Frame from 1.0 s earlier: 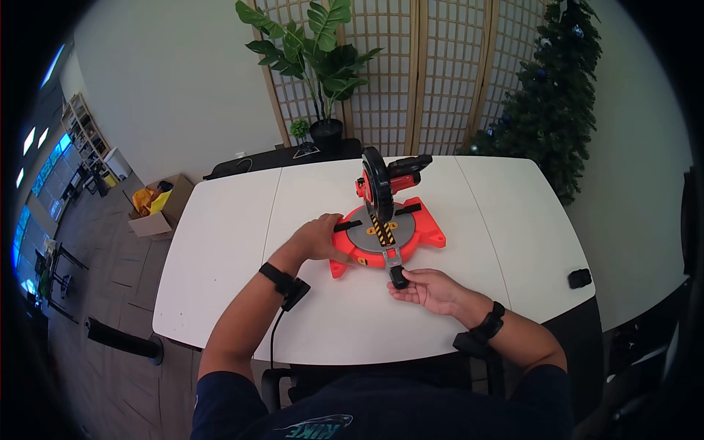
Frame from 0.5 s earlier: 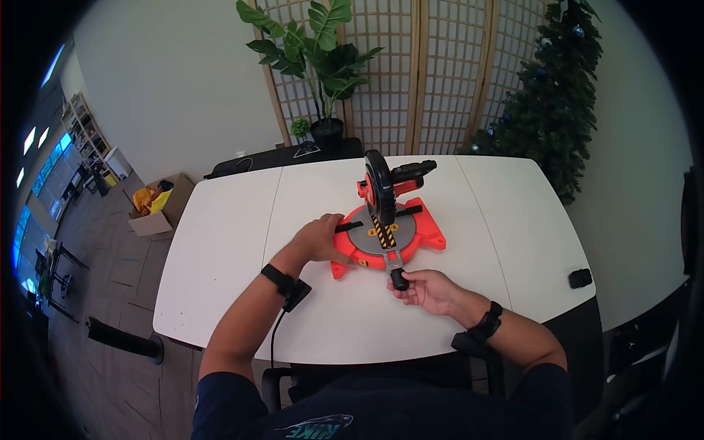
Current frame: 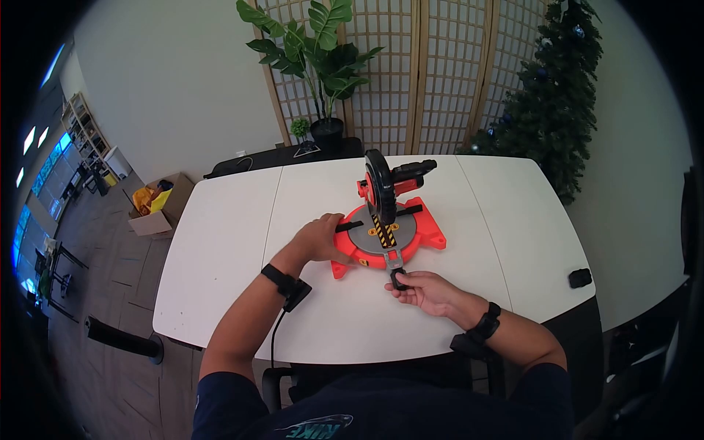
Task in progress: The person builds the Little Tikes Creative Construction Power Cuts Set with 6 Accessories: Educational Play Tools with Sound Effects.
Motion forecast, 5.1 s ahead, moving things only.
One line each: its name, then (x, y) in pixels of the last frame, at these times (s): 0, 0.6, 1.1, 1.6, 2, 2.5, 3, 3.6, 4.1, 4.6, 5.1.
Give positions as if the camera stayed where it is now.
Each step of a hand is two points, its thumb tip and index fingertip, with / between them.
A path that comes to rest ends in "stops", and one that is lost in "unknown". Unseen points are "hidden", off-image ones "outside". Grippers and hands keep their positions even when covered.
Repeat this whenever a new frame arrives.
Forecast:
black toy saw knob: (399, 279) (400, 278) (401, 278) (401, 280) (400, 280) (401, 283) (399, 286) (399, 289) (399, 289) (398, 290) (393, 296)
right hand: (399, 270)/(391, 278) (406, 265)/(393, 276) (407, 263)/(393, 275) (407, 265)/(394, 276) (402, 270)/(391, 280) (406, 271)/(394, 280) (401, 280)/(394, 290) (417, 266)/(416, 257) (426, 243)/(422, 201) (429, 252)/(410, 210) (427, 259)/(418, 220)

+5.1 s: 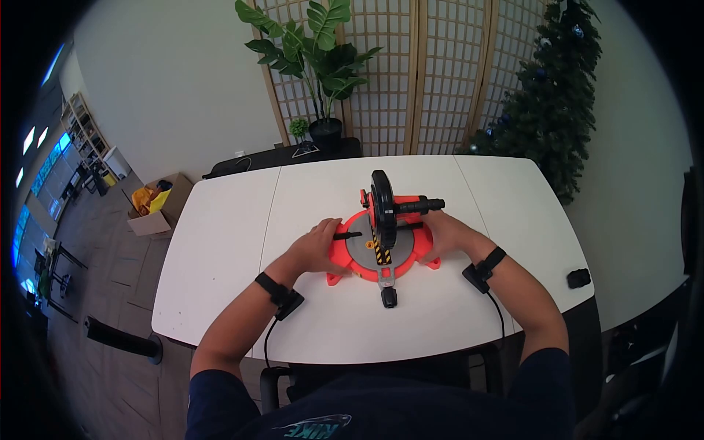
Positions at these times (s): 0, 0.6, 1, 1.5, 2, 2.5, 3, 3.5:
small black rectangular device: (579, 278) (579, 278) (579, 278) (579, 278) (579, 278) (579, 278) (581, 272) (560, 227)
left hand: (348, 272)/(338, 218) (345, 279)/(337, 221) (333, 273)/(327, 223) (265, 265)/(258, 244) (223, 288)/(214, 273) (204, 302)/(195, 289) (201, 306)/(192, 293) (185, 283)/(192, 280)
right hand: (424, 259)/(414, 220) (426, 267)/(412, 222) (427, 265)/(422, 217) (497, 235)/(499, 206) (560, 253)/(556, 241) (589, 282)/(582, 256) (581, 285)/(585, 260) (556, 245)/(562, 218)

